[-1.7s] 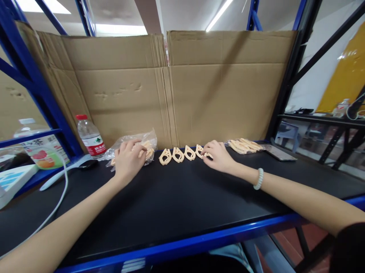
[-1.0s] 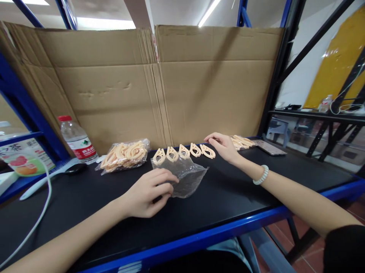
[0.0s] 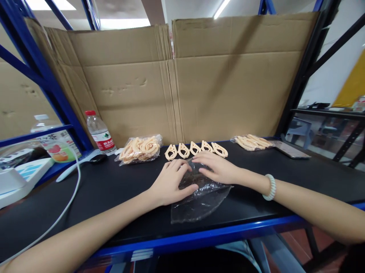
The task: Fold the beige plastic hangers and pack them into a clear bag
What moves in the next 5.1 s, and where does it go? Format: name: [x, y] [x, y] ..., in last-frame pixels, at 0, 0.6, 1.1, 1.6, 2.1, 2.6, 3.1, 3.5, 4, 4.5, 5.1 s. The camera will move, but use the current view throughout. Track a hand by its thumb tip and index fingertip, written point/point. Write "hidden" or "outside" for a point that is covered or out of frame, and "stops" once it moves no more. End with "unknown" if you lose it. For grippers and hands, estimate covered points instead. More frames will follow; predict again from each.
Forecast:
clear plastic bag: [198, 193] [199, 195] [200, 187] [200, 185] [198, 182] stops
folded beige plastic hanger: [220, 150] [220, 150] [220, 150] [221, 153] [222, 155] [234, 178] [239, 193] [253, 196] [212, 201] [199, 181] [206, 170]
left hand: [197, 191]/[195, 173] [195, 192]/[194, 169] [191, 182]/[192, 166] [191, 201]/[193, 188] [190, 192]/[192, 193] [187, 194]/[195, 197] [193, 197]/[201, 194] [194, 199]/[205, 190] [194, 199]/[205, 187] [192, 200]/[207, 184] [193, 200]/[208, 185]
right hand: [201, 170]/[193, 164] [201, 188]/[193, 165] [223, 149]/[212, 142] unknown

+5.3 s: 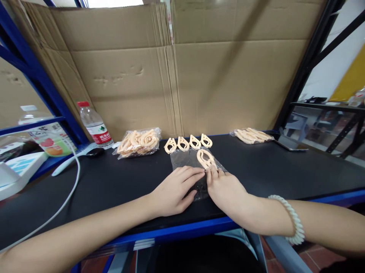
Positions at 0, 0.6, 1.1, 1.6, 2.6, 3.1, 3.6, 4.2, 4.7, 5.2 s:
clear plastic bag: [197, 171] [198, 171] [201, 173] [200, 173] [200, 179] [197, 181] [198, 179] [195, 179] stops
folded beige plastic hanger: [206, 141] [206, 141] [206, 142] [223, 149] [248, 187] [228, 194] [205, 202] [177, 172] stops
left hand: [194, 191]/[209, 177] [194, 191]/[209, 177] [193, 192]/[208, 178] [193, 193]/[208, 179] [193, 197]/[204, 183] [189, 214]/[194, 202] [188, 216]/[190, 188] [188, 216]/[188, 186] stops
right hand: [217, 181]/[208, 168] [221, 187]/[211, 179] [209, 137]/[199, 136] [229, 145]/[226, 147] [276, 221]/[257, 207] unknown

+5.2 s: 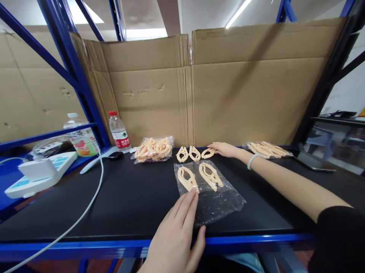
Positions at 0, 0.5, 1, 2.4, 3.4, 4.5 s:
folded beige plastic hanger: [208, 153] [224, 155] [231, 167] [240, 233] [209, 170] [208, 173]
right hand: [215, 152]/[208, 148] [232, 153]/[227, 153] [244, 178]/[234, 174] outside [216, 187]/[210, 180] unknown

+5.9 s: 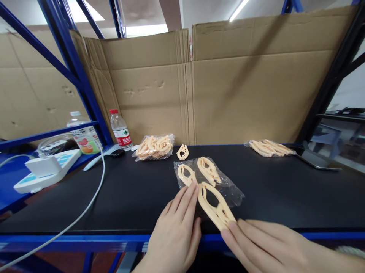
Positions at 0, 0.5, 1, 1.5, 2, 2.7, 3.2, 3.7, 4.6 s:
folded beige plastic hanger: [217, 208] [189, 175] stops
folded beige plastic hanger: [182, 152] [182, 152] [182, 152] [182, 153] [213, 153] [261, 204] hidden hidden [197, 169]
right hand: [250, 257]/[224, 246] [197, 198]/[192, 192] [211, 174]/[207, 174] [194, 148]/[181, 146] [220, 155]/[219, 156] [283, 232]/[261, 207] unknown

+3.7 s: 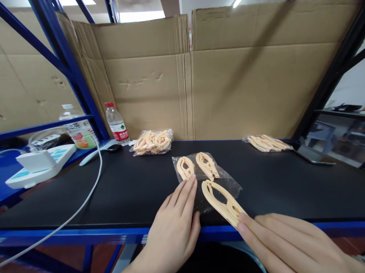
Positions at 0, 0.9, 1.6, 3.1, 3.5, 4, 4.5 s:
clear plastic bag: [205, 182] [202, 181] [207, 182] [195, 177] [194, 176] [197, 181] [222, 191]
folded beige plastic hanger: [208, 166] [208, 166] [208, 166] [205, 171] [204, 170] [209, 177] [233, 187]
folded beige plastic hanger: [185, 169] [185, 169] [185, 169] [180, 178] [180, 178] [183, 182] [201, 195]
folded beige plastic hanger: [207, 165] [207, 165] [207, 165] [204, 169] [203, 169] [208, 175] [232, 186]
folded beige plastic hanger: [186, 168] [186, 168] [186, 168] [181, 177] [181, 176] [184, 181] [202, 194]
folded beige plastic hanger: hidden [196, 164] [200, 164] [194, 171] [194, 171] [198, 176] [221, 185]
left hand: [195, 213]/[199, 183] [196, 213]/[200, 183] [181, 202]/[189, 203] [170, 195]/[183, 191] [174, 200]/[184, 190] [185, 223]/[185, 210] [188, 217]/[203, 227]

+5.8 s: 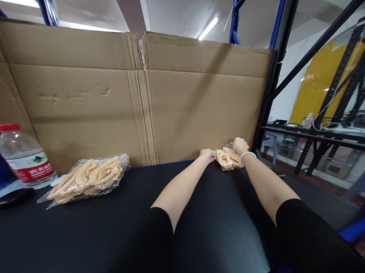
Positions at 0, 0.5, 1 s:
left hand: [214, 147]/[212, 150] [208, 184]/[207, 178] [129, 182]/[136, 171]

